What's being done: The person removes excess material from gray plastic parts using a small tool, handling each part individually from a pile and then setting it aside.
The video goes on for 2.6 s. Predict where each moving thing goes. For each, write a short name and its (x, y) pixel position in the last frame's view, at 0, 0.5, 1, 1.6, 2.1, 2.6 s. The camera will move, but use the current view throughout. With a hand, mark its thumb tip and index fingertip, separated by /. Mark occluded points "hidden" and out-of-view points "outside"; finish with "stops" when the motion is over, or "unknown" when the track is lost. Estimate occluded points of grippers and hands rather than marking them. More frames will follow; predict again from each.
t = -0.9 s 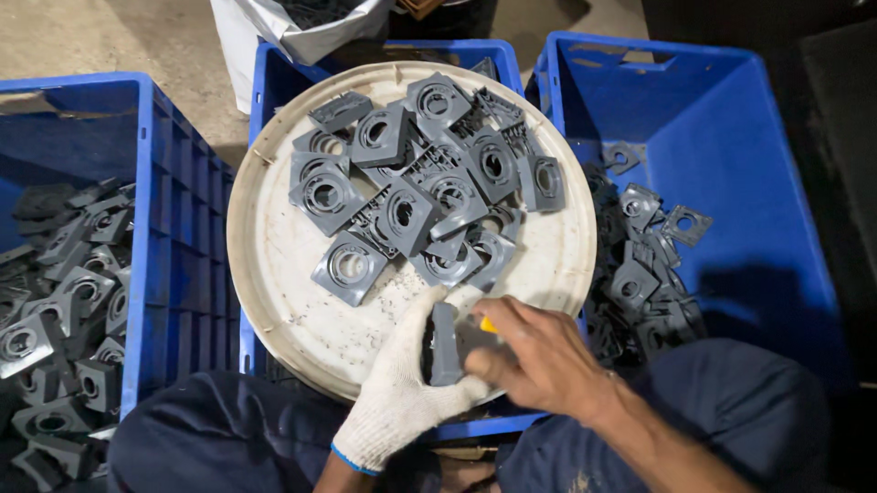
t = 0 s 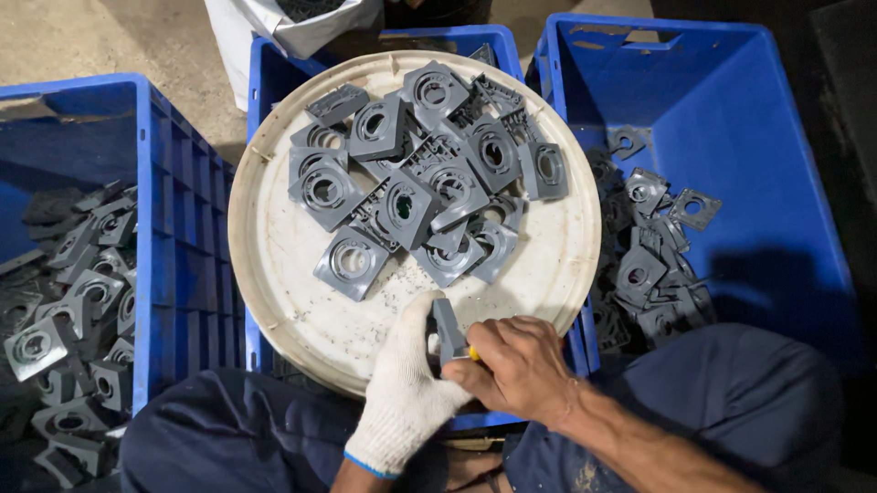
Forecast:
gray square plastic part: (447, 336) (419, 355) (444, 344) (443, 342) (446, 355) (445, 353)
small yellow-handled knife: (473, 353) (485, 393) (471, 310) (464, 330) (474, 314) (464, 397)
left hand: (474, 369)/(439, 292) (389, 324)/(429, 310) (491, 411)/(451, 295) (489, 414)/(441, 290) (490, 440)/(469, 301) (491, 442)/(459, 300)
right hand: (444, 372)/(485, 355) (459, 393)/(458, 352) (481, 314)/(475, 305) (480, 336)/(475, 325) (481, 319)/(476, 308) (475, 397)/(468, 385)

